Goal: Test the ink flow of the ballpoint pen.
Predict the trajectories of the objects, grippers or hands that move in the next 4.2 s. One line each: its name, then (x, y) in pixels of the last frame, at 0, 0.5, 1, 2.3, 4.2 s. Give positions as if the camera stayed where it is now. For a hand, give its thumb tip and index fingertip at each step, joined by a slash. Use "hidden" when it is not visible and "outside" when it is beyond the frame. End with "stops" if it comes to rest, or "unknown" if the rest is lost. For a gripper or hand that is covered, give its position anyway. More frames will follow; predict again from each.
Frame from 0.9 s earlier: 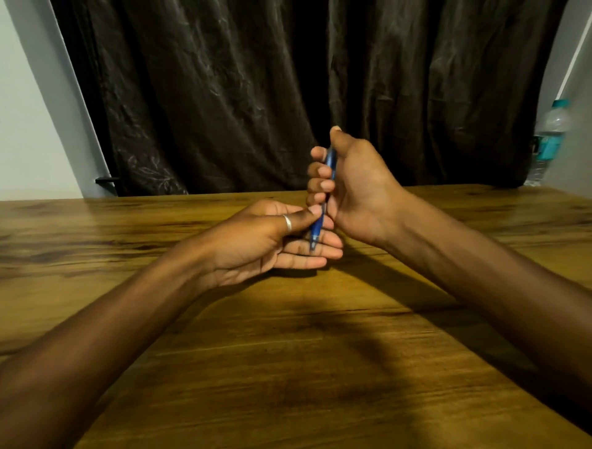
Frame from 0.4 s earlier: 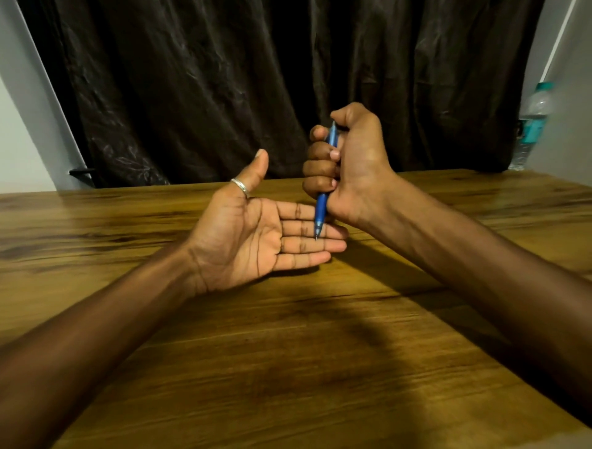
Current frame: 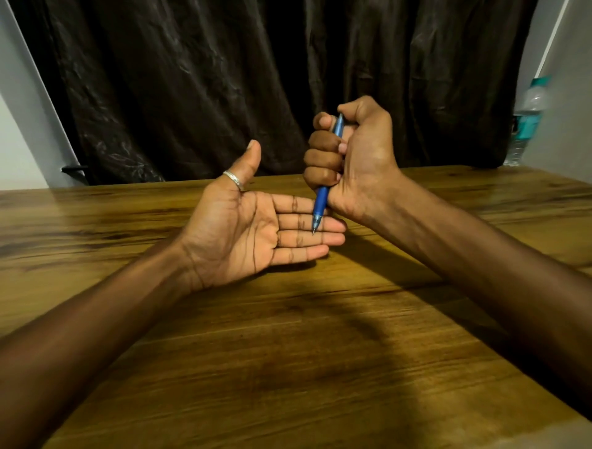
left hand: (263, 142)/(332, 215) (268, 139)/(335, 211) (272, 140)/(337, 210) (271, 150)/(329, 220) (316, 241)/(333, 222)

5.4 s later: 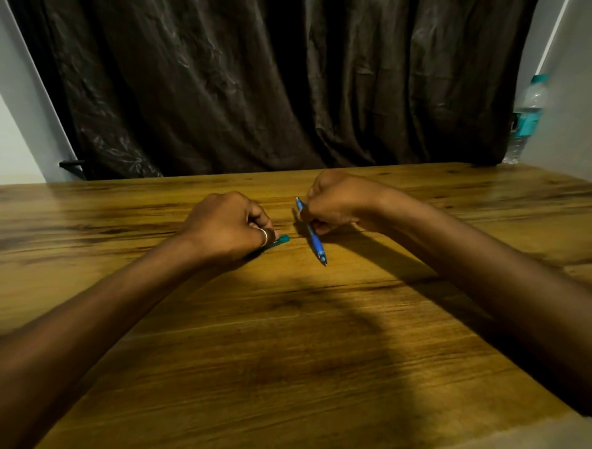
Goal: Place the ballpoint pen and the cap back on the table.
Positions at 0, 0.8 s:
blue retractable pen: (312, 231) (312, 248)
slim teal plastic cap: (277, 242) (294, 249)
left hand: (279, 233)/(279, 233) (284, 229)/(291, 227)
right hand: (300, 219)/(302, 224) (301, 235)/(304, 237)

